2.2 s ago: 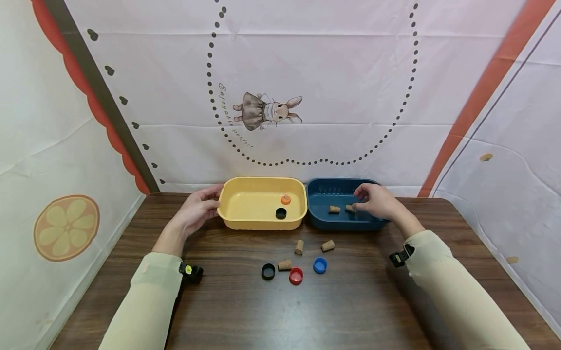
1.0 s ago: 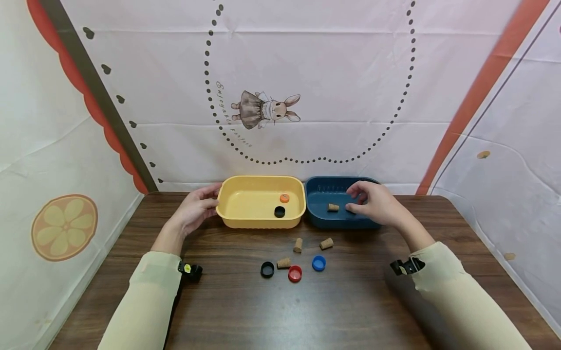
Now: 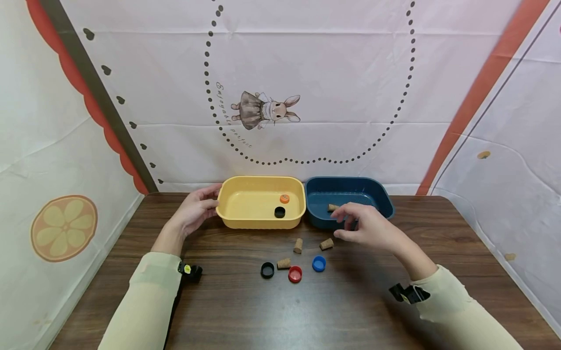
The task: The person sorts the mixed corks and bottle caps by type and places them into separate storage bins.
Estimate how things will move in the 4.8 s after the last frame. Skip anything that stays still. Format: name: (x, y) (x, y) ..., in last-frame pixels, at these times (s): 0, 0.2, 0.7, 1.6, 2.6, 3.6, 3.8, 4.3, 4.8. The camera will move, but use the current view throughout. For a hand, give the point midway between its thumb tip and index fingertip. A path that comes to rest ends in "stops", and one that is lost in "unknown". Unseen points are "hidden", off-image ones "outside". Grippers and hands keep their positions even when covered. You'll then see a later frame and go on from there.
blue bottle cap: (318, 263) (318, 263) (318, 263) (319, 265) (316, 248) (304, 219) (300, 213) (294, 201) (292, 196)
right hand: (331, 227) (325, 237) (316, 257) (315, 268) (312, 251) (299, 220) (295, 214) (289, 204) (288, 198)

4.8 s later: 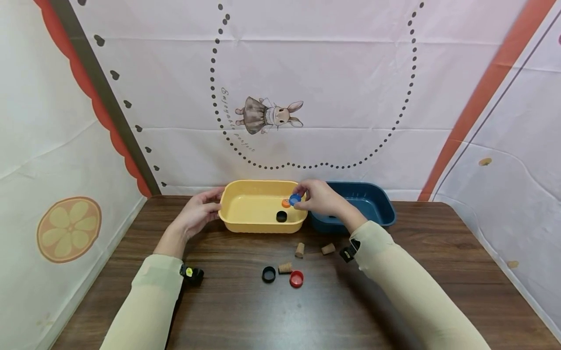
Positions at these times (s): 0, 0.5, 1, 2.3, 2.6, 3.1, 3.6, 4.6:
blue bottle cap: (295, 200) (294, 216) stops
right hand: (290, 202) (293, 200) (299, 206) (321, 237) (324, 245) (326, 251) (325, 254) (329, 246)

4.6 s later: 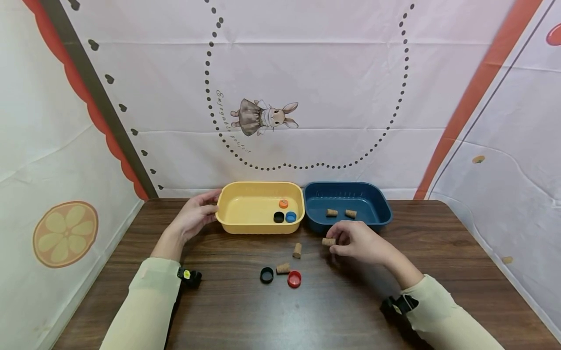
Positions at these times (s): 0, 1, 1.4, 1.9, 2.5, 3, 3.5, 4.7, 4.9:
tan cork: (329, 241) (329, 218) (327, 208) (321, 200) hidden hidden hidden hidden hidden
right hand: (326, 246) (326, 222) (323, 212) (319, 203) (319, 201) (319, 206) (313, 218) (294, 246) (293, 248)

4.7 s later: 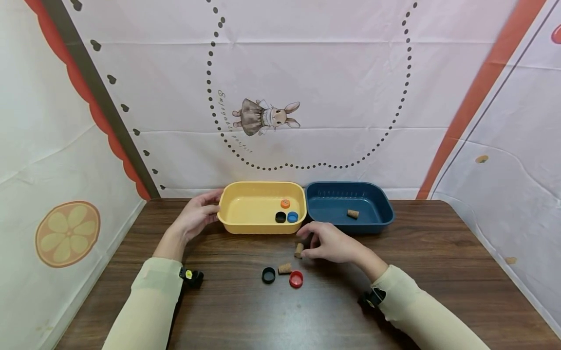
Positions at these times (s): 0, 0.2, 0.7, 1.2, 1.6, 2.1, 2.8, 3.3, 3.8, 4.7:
tan cork: (299, 250) (299, 250) (298, 250) (299, 250) (299, 246) (306, 231) (321, 212) (329, 205) (335, 211) (334, 210)
right hand: (296, 246) (295, 248) (293, 252) (293, 252) (293, 248) (300, 233) (315, 213) (324, 205) (333, 200) (324, 207)

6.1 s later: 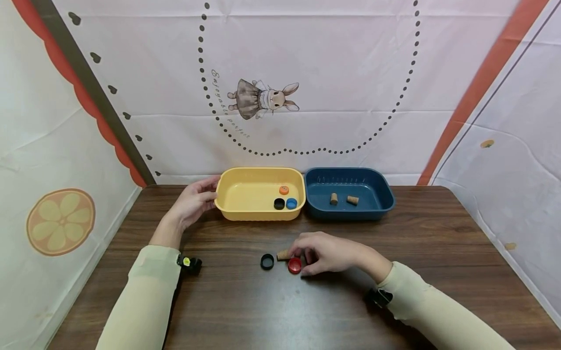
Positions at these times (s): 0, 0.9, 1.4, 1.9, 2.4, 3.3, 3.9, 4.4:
red bottle cap: (295, 265) (296, 266) (298, 255) (296, 239) (293, 225) (287, 193) (278, 182) (273, 193)
right hand: (291, 266) (291, 269) (294, 256) (292, 242) (288, 227) (282, 196) (273, 185) (271, 183)

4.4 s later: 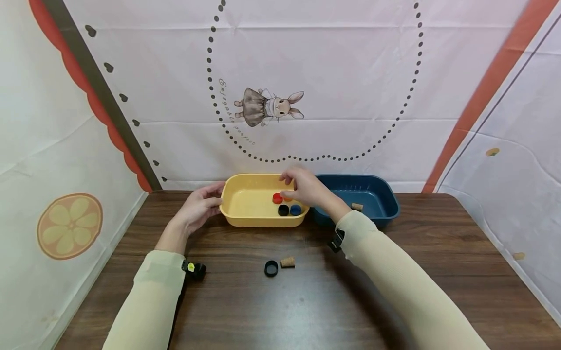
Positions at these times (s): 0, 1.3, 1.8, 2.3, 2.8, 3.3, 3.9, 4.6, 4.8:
tan cork: (288, 262) (288, 262) (288, 262) (288, 262) (288, 261) (288, 261) (289, 257) (297, 240) (299, 234)
right hand: (276, 188) (277, 223) (282, 241) (285, 254) (287, 262) (286, 263) (288, 260) (296, 242) (298, 237)

